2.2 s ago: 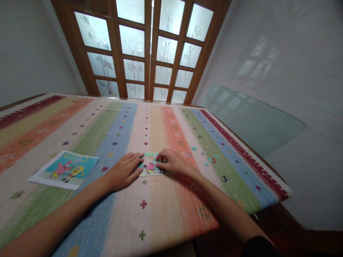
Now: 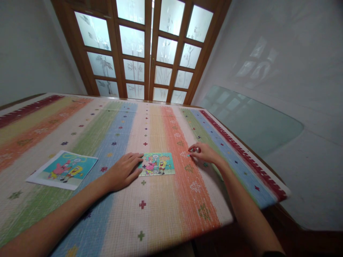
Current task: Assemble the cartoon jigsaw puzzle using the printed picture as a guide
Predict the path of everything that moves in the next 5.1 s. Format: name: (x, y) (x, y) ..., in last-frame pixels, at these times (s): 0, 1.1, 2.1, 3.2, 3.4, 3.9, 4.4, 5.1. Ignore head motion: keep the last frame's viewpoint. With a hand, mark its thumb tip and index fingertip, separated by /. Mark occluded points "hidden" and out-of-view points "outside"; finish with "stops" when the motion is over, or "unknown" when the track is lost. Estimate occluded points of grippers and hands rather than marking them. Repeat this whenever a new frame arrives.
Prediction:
pink patterned jigsaw piece: (189, 153) (161, 161) (157, 164) (149, 164) stops
right hand: (190, 153)/(189, 152) (166, 164)/(160, 165) (159, 167)/(157, 166) (148, 164)/(149, 165) (147, 165)/(149, 166) (194, 154)/(193, 154) (198, 151)/(195, 150) (193, 153)/(192, 154)

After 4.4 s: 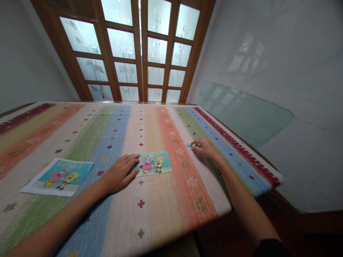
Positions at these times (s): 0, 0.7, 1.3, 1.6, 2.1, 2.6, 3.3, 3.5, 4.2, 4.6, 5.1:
light green jigsaw piece: (191, 146) (188, 150) (163, 159) (149, 164) (150, 167) (141, 168) stops
right hand: (193, 148)/(191, 146) (188, 150)/(188, 151) (166, 160)/(162, 162) (154, 164)/(149, 167) (150, 169)/(149, 169) (141, 170)/(140, 170) (142, 169)/(140, 169) (138, 172)/(140, 169) (137, 174)/(138, 167) (158, 158)/(152, 157) (210, 146)/(207, 146)

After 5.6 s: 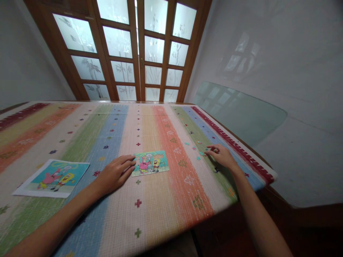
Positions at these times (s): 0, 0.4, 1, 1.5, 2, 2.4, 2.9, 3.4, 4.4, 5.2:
pale green patterned jigsaw piece: (199, 142) (200, 143) (199, 144) (163, 155) (146, 158) (147, 155) (145, 158) (145, 158) (147, 158) hidden
turquoise jigsaw piece: (194, 148) (194, 148) (194, 148) (194, 148) (194, 148) (194, 148) (194, 148) (194, 148) (194, 148) (137, 162)
right hand: (207, 151)/(206, 149) (203, 145)/(201, 144) (200, 145)/(201, 145) (165, 155)/(164, 156) (149, 160)/(144, 161) (150, 158)/(146, 157) (145, 161)/(146, 159) (145, 159)/(145, 160) (194, 149)/(195, 149) (141, 164)/(137, 167)

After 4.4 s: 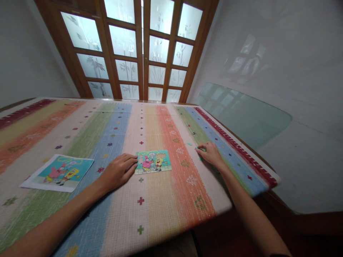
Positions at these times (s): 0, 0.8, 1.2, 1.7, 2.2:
turquoise jigsaw piece: (197, 149) (140, 160) (138, 157) (139, 155) (140, 154)
right hand: (197, 149)/(197, 150) (144, 163)/(140, 166) (140, 162)/(139, 162) (139, 162)/(141, 160) (148, 156)/(145, 157)

